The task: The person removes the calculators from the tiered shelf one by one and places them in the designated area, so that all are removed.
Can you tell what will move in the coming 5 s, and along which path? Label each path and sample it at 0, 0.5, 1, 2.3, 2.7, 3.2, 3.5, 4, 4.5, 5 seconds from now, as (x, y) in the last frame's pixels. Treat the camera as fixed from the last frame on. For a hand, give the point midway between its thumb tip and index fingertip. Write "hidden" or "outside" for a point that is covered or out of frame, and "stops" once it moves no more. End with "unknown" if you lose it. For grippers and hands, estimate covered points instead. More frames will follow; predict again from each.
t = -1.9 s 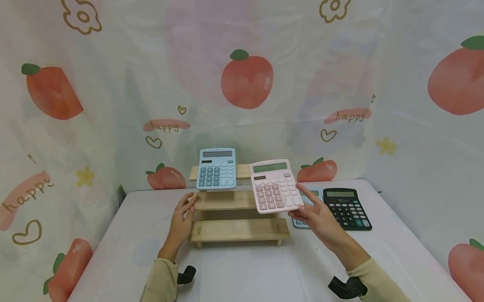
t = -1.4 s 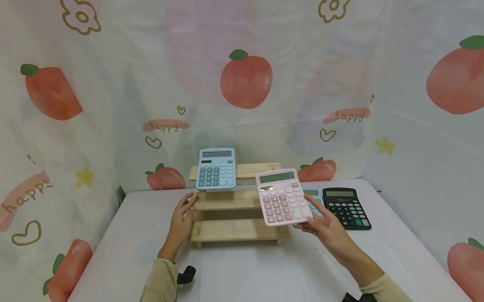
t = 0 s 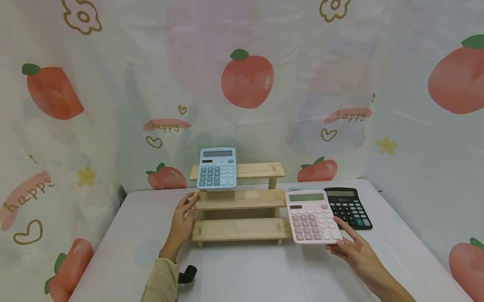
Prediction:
pink calculator: (313, 216) (322, 226) (325, 232) (324, 238) (324, 239) stops
right hand: (344, 225) (352, 234) (353, 241) (352, 245) (355, 248) (362, 245) (360, 243) (350, 234) (337, 221) (323, 214)

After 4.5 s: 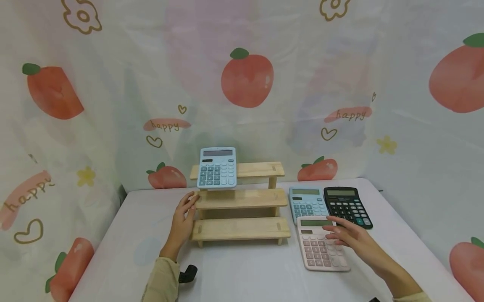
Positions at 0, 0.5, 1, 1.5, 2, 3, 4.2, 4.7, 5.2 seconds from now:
light blue calculator: (217, 168) (217, 168) (217, 168) (217, 168) (217, 168) (217, 168) (217, 167) (220, 169) (228, 170)
right hand: (337, 221) (323, 213) (306, 204) (289, 197) (273, 191) (249, 179) (241, 174) (245, 175) (253, 177)

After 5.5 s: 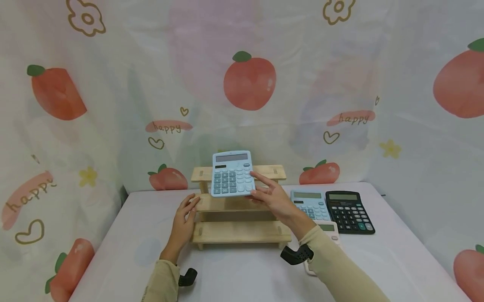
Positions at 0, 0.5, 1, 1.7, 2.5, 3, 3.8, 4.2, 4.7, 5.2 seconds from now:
light blue calculator: (233, 174) (239, 176) (243, 183) (251, 195) (269, 205) (282, 211) (304, 219) (315, 223) (329, 224) (339, 227)
right hand: (259, 181) (265, 185) (269, 191) (281, 203) (300, 215) (313, 221) (334, 229) (345, 232) (359, 234) (371, 240)

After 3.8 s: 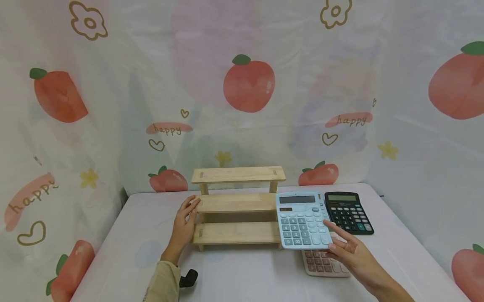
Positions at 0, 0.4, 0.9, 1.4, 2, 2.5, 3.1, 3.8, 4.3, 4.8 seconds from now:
light blue calculator: (303, 220) (314, 223) (328, 225) (338, 227) (347, 230) (357, 233) (370, 239) (371, 247) stops
right hand: (333, 229) (345, 232) (358, 233) (370, 239) (378, 242) (390, 246) (403, 247) (404, 256) (402, 258) (399, 261)

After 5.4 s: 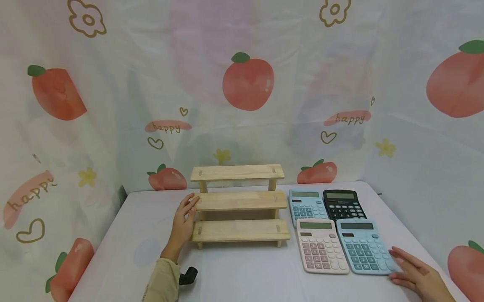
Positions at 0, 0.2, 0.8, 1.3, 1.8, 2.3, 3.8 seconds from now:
right hand: (401, 250) (402, 245) (382, 234) (372, 232) (363, 228) (356, 223) (331, 210)

